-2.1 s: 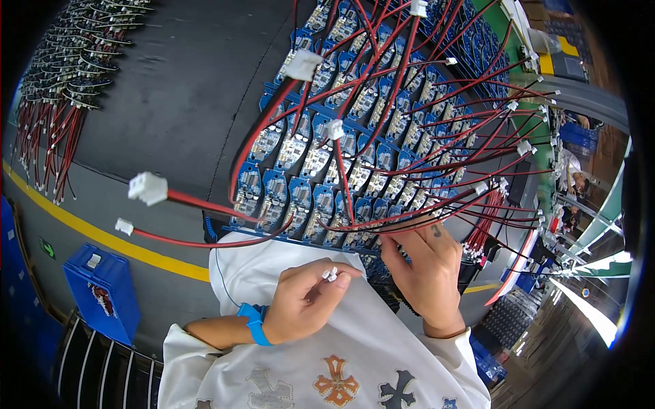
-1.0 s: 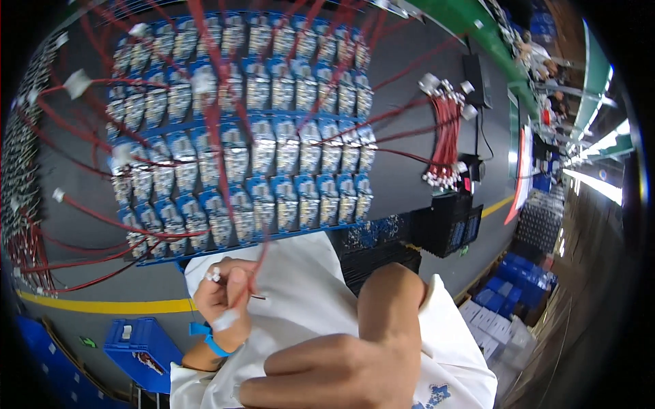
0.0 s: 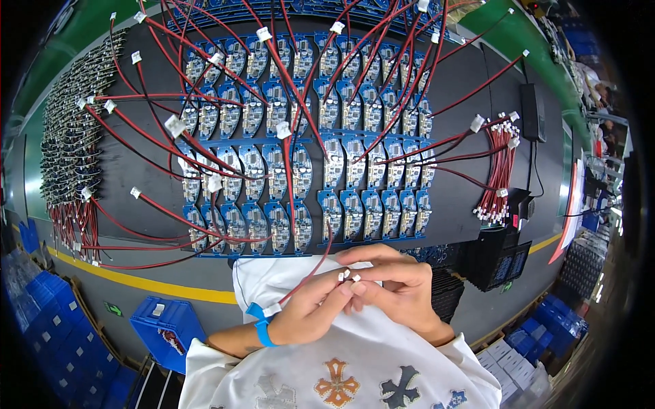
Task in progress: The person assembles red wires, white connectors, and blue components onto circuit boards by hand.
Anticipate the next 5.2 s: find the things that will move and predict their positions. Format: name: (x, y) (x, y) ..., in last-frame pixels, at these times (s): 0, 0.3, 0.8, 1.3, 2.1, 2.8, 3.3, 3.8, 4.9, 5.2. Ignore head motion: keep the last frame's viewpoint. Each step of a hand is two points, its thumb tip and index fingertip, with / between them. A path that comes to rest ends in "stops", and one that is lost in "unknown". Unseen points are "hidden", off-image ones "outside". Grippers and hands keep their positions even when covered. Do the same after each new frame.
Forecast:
short red wire with white connectors: (353, 278) (403, 306) (355, 274) (388, 232) hidden hidden hidden hidden hidden hidden
short red wire with white connectors: (346, 276) (315, 274) (305, 285) (314, 286) (307, 283) (316, 276) (336, 279) (387, 286) (375, 221) hidden
short red wire with white connectors: (341, 278) (309, 277) (295, 286) (308, 289) (304, 288) (312, 281) (328, 279) (349, 286) (336, 269) (343, 271)
left hand: (350, 290)/(371, 283) (330, 284)/(349, 270) (335, 282)/(331, 280) (338, 287)/(340, 282) (329, 288)/(331, 285) (329, 289)/(334, 286) (331, 288)/(353, 286) (356, 289)/(375, 269) (350, 279)/(359, 275) (350, 278)/(362, 275)
right hand: (356, 289)/(352, 275) (415, 282)/(413, 275) (366, 288)/(348, 275) (390, 231)/(394, 227) (368, 229)/(379, 227) (371, 243)/(365, 229) (368, 245)/(357, 224) (402, 286)/(417, 268) (394, 236)/(387, 226) (393, 237)/(391, 233)

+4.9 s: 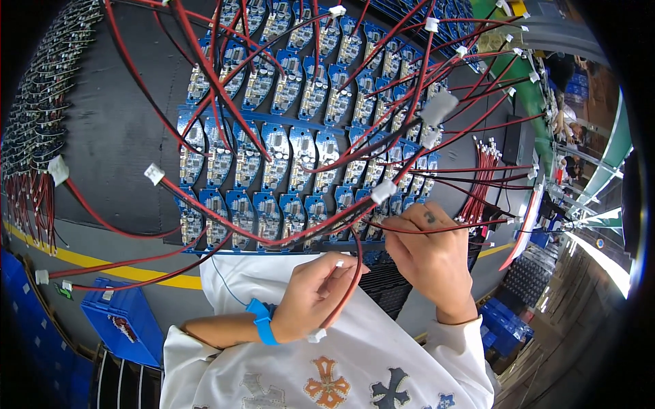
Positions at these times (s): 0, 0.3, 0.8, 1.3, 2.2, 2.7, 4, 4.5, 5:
short red wire with white connectors: (339, 266) (347, 268) (359, 280) (391, 282) (403, 229) hidden hidden hidden hidden
left hand: (354, 276)/(361, 272) (355, 275)/(366, 272) (362, 289)/(373, 289) (391, 294)/(403, 270) (374, 336)/(382, 317) (404, 381)/(386, 373) (375, 286)/(384, 272) (385, 260)/(402, 239) (377, 253)/(391, 242)
right hand: (397, 236)/(394, 227) (397, 238)/(397, 233) (396, 233)/(395, 227) (384, 285)/(392, 275) (405, 237)/(406, 231) (418, 233)/(420, 233) (409, 258)/(406, 233) (480, 183)/(490, 183) (462, 182)/(467, 183)

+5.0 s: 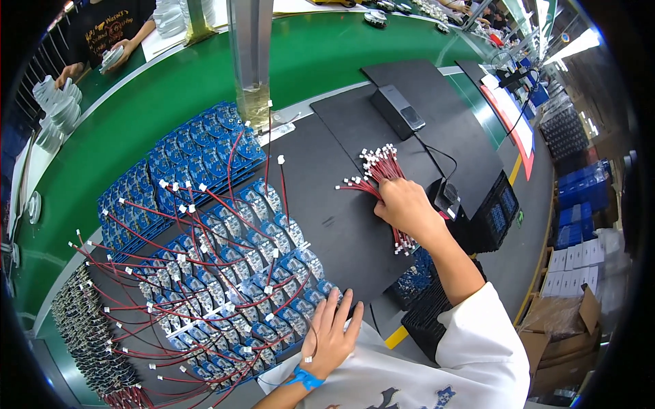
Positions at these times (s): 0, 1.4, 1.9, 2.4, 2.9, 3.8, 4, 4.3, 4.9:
handful of short red wires: (395, 199) (430, 218) (410, 207) (395, 199) stops
short red wire with white connectors: hidden hidden hidden (427, 170) (431, 283) (343, 347) (350, 314) (339, 299) hidden
short red wire with white connectors: hidden hidden hidden (431, 175) (437, 298) (336, 352) (353, 343) (359, 349) (349, 352)
left hand: (353, 323)/(357, 308) (367, 335)/(371, 325) (371, 336)/(375, 329) (367, 333)/(372, 328) (370, 335)/(369, 315) (343, 355)/(337, 348) (343, 354)/(340, 345) (344, 354)/(342, 347) (338, 355)/(336, 350)
right hand: (384, 203)/(390, 198) (444, 188)/(429, 194) (407, 174)/(415, 177) (421, 165)/(420, 174) (405, 266)/(399, 262) (357, 344)/(343, 348) (359, 318)/(352, 314) (343, 303)/(343, 301) (337, 304)/(344, 300)

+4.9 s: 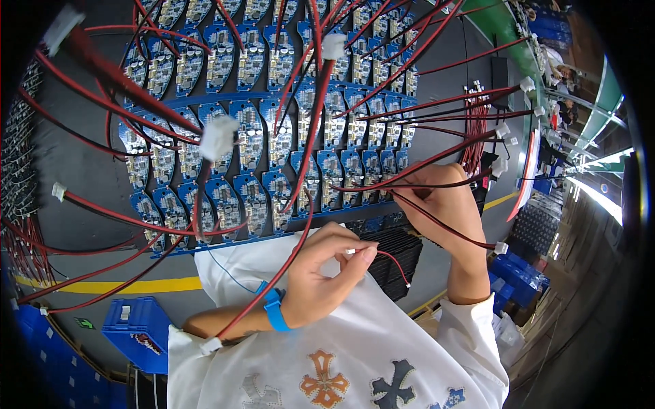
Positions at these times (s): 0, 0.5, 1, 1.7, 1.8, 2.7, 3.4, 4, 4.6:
left hand: (368, 255)/(372, 246) (361, 258)/(367, 249) (373, 264)/(378, 254) (376, 259)/(378, 265) (376, 256)/(378, 264) (236, 192)/(234, 177) (186, 147)/(176, 130) (175, 251)/(173, 236) (159, 269)/(159, 253)
right hand: (398, 189)/(404, 189) (394, 191)/(403, 188) (403, 243)/(404, 226) (406, 255)/(401, 247) (407, 251)/(402, 244) (420, 192)/(424, 191) (421, 190)/(415, 181) (418, 189)/(422, 188) (415, 186)/(419, 178)

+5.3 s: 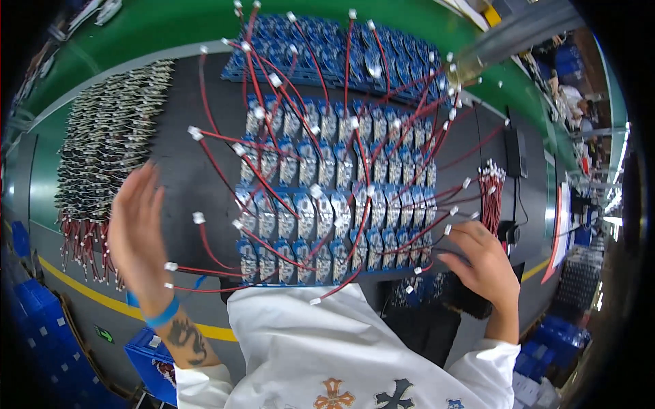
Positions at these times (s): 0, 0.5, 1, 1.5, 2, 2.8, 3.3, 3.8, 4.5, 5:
blue circuit board panel with wires: (294, 240) (294, 240) (294, 240) (293, 238) (304, 240) (326, 245) (142, 300) (197, 200) (230, 228) (244, 220)
blue circuit board panel with wires: (297, 143) (297, 143) (297, 143) (297, 143) (297, 143) (297, 143) (299, 144) (371, 137) stops
strip of blue circuit boards with wires: hidden hidden hidden hidden hidden hidden hidden (227, 206) (255, 217) (265, 210)
left hand: (111, 201)/(134, 170) (214, 56)/(230, 65) (233, 172)/(231, 152) (257, 193)/(244, 159) (253, 230)/(244, 195) (297, 243)/(290, 213) (124, 315)/(121, 293) (176, 260)/(152, 229) (179, 242)/(197, 219) (193, 233)/(211, 214)
right hand: (452, 252)/(451, 235) (526, 277)/(525, 270) (380, 348)/(360, 329) (306, 327)/(294, 319) (312, 323)/(295, 319) (397, 311)/(400, 299) (212, 211)/(220, 161) (247, 244)/(245, 187) (267, 177)/(251, 166) (280, 172)/(265, 159)

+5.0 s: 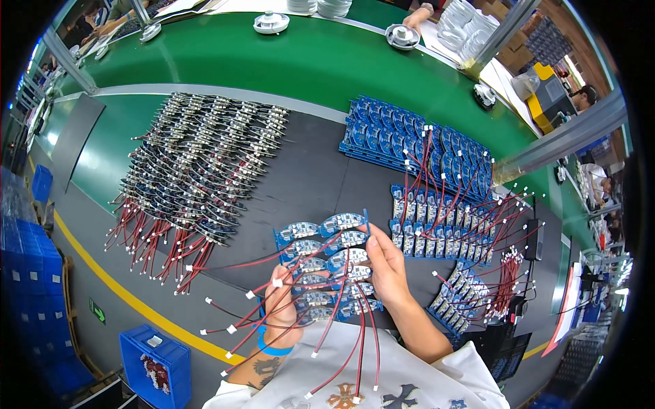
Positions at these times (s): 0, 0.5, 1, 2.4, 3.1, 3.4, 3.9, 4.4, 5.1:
blue circuit board panel with wires: (327, 268) (270, 275) (269, 287) (218, 323) (229, 331) (230, 329) (273, 301) (208, 320) (267, 306)
strip of blue circuit boards with wires: (351, 264) (372, 185) (364, 193) (391, 161) stops
small circuit board with red wire: hidden hidden hidden hidden (257, 254) (287, 196) stops
small circuit board with red wire: hidden hidden hidden hidden hidden hidden (272, 279) (280, 220) (290, 207)
small circuit board with red wire: hidden hidden hidden hidden hidden hidden (275, 296) (203, 309) (264, 284)
left hand: (285, 269)/(302, 257) (246, 271)/(264, 261) (245, 282)/(259, 271) (193, 306)/(205, 308) (205, 309)/(227, 319) (201, 308)/(219, 309) (256, 291)/(266, 287) (178, 300)/(194, 303) (247, 304)/(263, 310)
right hand: (370, 238)/(356, 225) (393, 189)/(387, 181) (384, 174)/(383, 161) (307, 196)/(302, 186) (270, 260)/(264, 256) (298, 202)/(295, 192) (285, 274)/(282, 269) (298, 222)/(296, 214) (279, 282)/(270, 275)

